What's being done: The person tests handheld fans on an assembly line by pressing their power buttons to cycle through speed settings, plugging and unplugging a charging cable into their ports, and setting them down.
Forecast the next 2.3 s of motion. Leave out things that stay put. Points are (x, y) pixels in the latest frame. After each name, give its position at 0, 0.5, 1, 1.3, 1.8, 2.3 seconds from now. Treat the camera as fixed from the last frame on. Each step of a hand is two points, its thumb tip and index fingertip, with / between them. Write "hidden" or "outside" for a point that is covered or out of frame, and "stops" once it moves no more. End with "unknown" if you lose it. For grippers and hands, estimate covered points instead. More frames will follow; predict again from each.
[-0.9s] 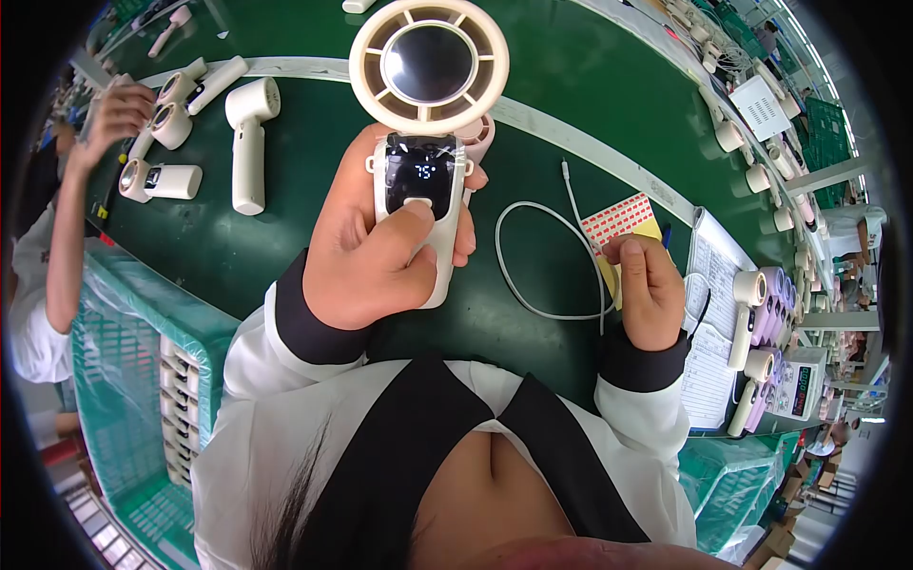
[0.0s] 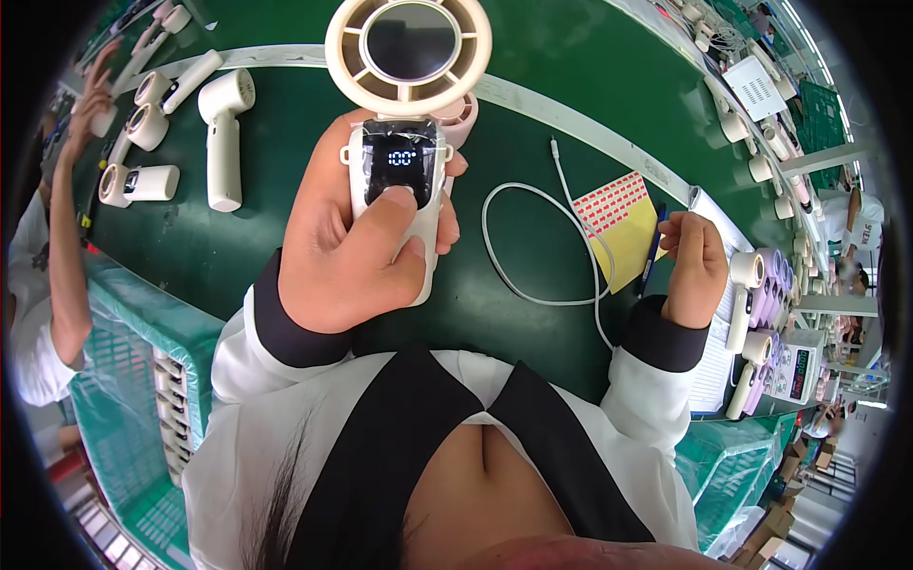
cream handheld fan with display: (404, 142) (395, 144) (378, 151) (377, 148) (378, 127) (371, 132)
white charging cable: (542, 239) (542, 239) (542, 239) (542, 239) (539, 234) (530, 281)
left hand: (394, 221)/(414, 116) (391, 227)/(409, 112) (375, 232)/(403, 113) (368, 231)/(395, 110) (371, 210)/(387, 97) (375, 211)/(389, 114)
right hand: (690, 221)/(671, 221) (656, 220)/(640, 223) (622, 219)/(606, 226) (613, 215)/(603, 218) (564, 148)/(576, 149) (570, 238)/(568, 231)

